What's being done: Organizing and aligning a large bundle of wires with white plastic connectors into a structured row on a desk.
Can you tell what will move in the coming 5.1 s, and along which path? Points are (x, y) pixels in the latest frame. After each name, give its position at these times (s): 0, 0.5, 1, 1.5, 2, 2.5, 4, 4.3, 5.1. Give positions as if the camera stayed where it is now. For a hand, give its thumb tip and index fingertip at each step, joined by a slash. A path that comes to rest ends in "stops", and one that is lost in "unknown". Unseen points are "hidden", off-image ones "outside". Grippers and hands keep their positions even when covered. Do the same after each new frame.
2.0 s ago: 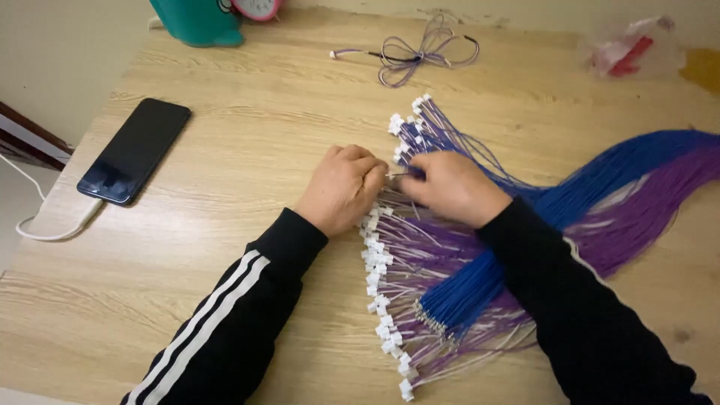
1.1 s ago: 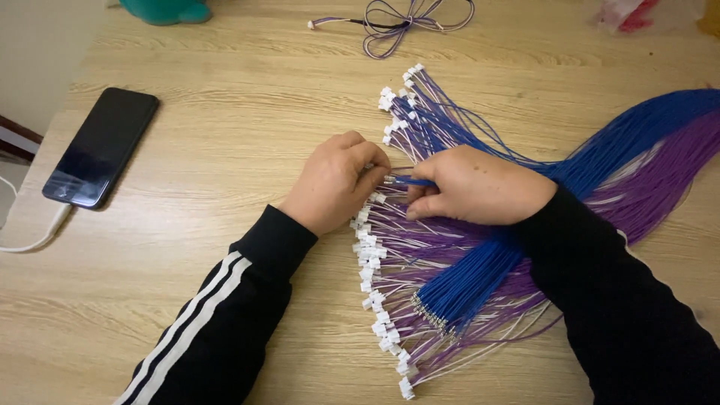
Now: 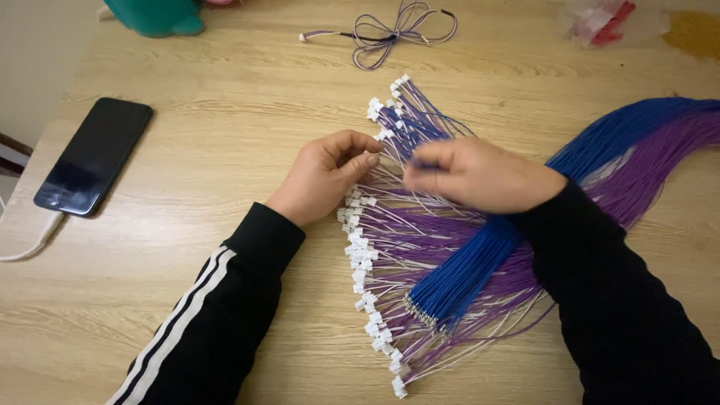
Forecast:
small bunch of blue and purple wires with white connectors: (419, 126) (417, 138) (414, 120) (411, 123) (411, 122) (409, 122) stops
left hand: (373, 159)/(380, 147) (380, 159)/(383, 146) (374, 149)/(383, 141) (378, 145)/(383, 142) (379, 142)/(384, 143) (380, 141)/(383, 143) (384, 144)/(381, 156) stops
right hand: (415, 186)/(404, 186) (412, 247)/(417, 235) (409, 144)/(407, 152) (397, 158)/(403, 160) (401, 156)/(407, 154) (398, 154)/(406, 152) (407, 130)/(404, 136) (404, 138)/(406, 141) (399, 152)/(400, 148)

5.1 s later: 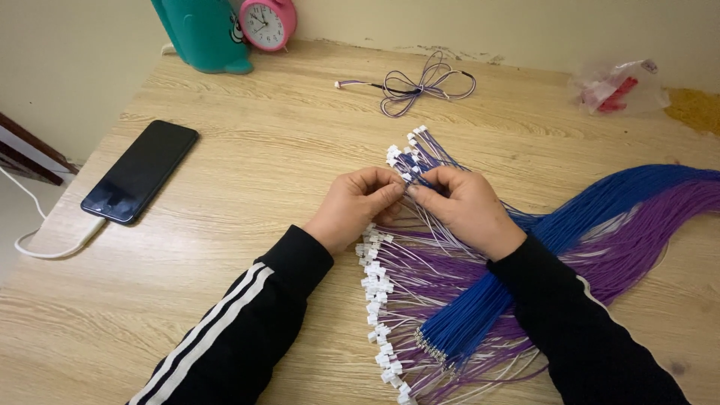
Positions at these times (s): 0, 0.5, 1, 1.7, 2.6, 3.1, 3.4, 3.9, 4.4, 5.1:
left hand: (404, 187)/(405, 185) (399, 190)/(404, 179) (397, 191)/(403, 183) (397, 190)/(403, 183) (402, 184)/(403, 176) (400, 180)/(402, 181) (399, 182)/(402, 182) (388, 182)/(398, 166) (391, 185)/(392, 164) (393, 187)/(392, 166)
right hand: (417, 192)/(418, 188) (418, 197)/(418, 193) (418, 193)/(419, 191) (414, 194)/(419, 188) (434, 179)/(428, 187) (424, 179)/(423, 175) (411, 184)/(413, 179) (413, 187)/(411, 188) (411, 190)/(416, 187) (414, 189)/(420, 193)

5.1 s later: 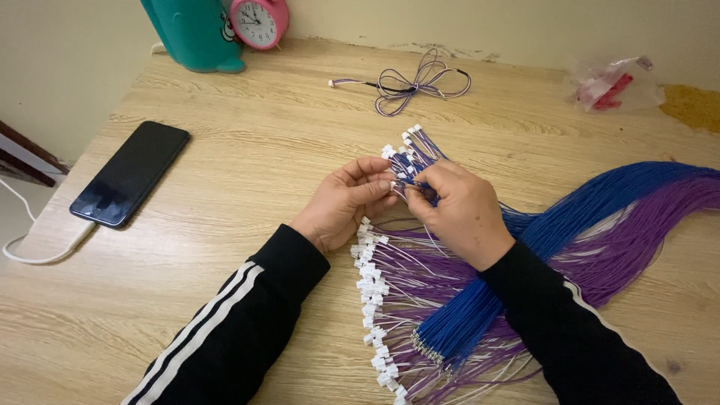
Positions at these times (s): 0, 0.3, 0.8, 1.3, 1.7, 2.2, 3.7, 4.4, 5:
small bunch of blue and purple wires with white connectors: (420, 161) (419, 162) (421, 163) (419, 159) (423, 161) (418, 163) (436, 155) (508, 162) (455, 160)
purple and white wire pair with white connector: hidden hidden hidden hidden hidden hidden (395, 219) (425, 195) (427, 193)
left hand: (388, 185)/(387, 165) (393, 186)/(389, 167) (394, 184)/(388, 170) (371, 125)/(368, 90) (373, 128)/(396, 107) (374, 151)/(382, 133) (369, 217)/(372, 213) (403, 179)/(407, 176) (407, 174)/(414, 165)
right hand: (410, 187)/(416, 191) (405, 190)/(414, 194) (410, 188)/(410, 178) (429, 179)/(420, 183) (424, 179)/(415, 192) (420, 175)/(412, 190) (416, 182)/(417, 175) (474, 174)/(482, 167) (430, 177)/(434, 171)

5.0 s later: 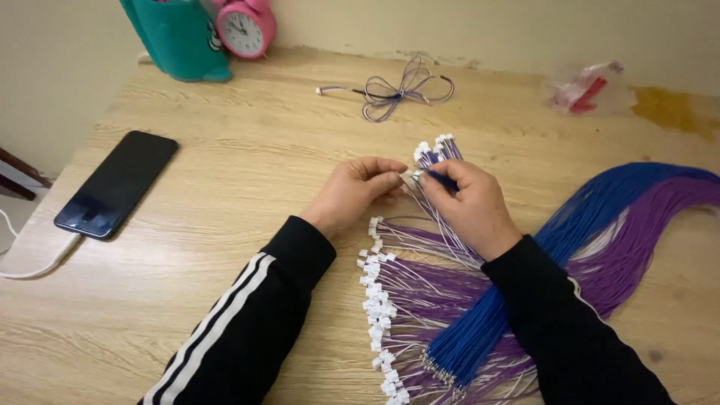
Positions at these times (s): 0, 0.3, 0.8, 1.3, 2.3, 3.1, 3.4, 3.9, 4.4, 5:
left hand: (397, 177)/(403, 168) (398, 173)/(405, 180) (402, 172)/(405, 182) (403, 171)/(406, 182) (406, 175)/(408, 179) (381, 185)/(390, 180) (397, 198)/(398, 192) (403, 195)/(405, 181) (397, 187)/(403, 182) (393, 187)/(401, 176)
right hand: (419, 179)/(423, 174) (417, 187)/(422, 182) (421, 186)/(424, 184) (421, 184)/(420, 191) (422, 189)/(417, 194) (404, 208)/(416, 203) (413, 200)/(423, 194) (419, 194)/(418, 197) (415, 193)/(416, 192) (422, 189)/(420, 190)

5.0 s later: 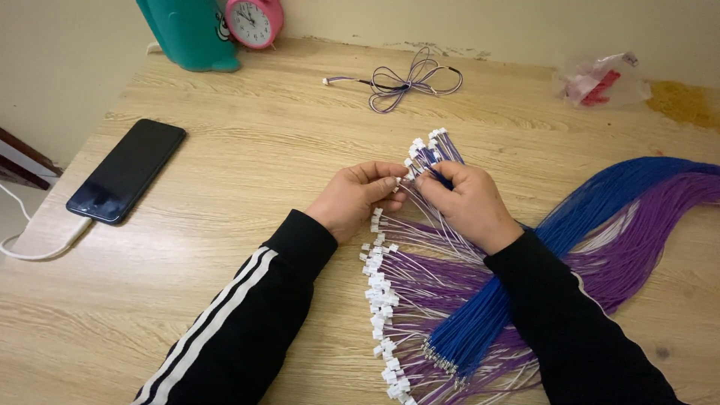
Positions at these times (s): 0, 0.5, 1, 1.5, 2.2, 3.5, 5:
right hand: (425, 183)/(423, 184) (423, 184)/(424, 188) (416, 185)/(419, 190) (439, 174)/(432, 179) (425, 184)/(419, 187) (420, 189)/(421, 195) (420, 192)/(420, 195)

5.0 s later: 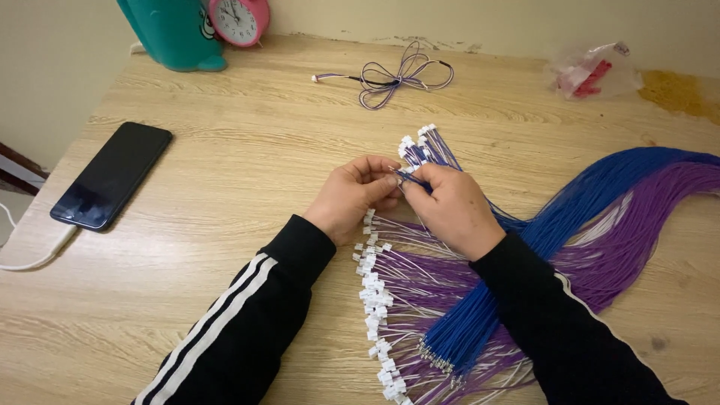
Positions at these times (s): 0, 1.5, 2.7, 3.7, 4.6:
left hand: (396, 181)/(395, 168) (390, 165)/(388, 156) (375, 197)/(382, 195) (386, 189)/(392, 183) (387, 186)/(393, 183)
right hand: (409, 188)/(410, 191) (407, 179)/(396, 188) (401, 191)/(395, 190) (405, 198)/(409, 200) (405, 194)/(409, 198)

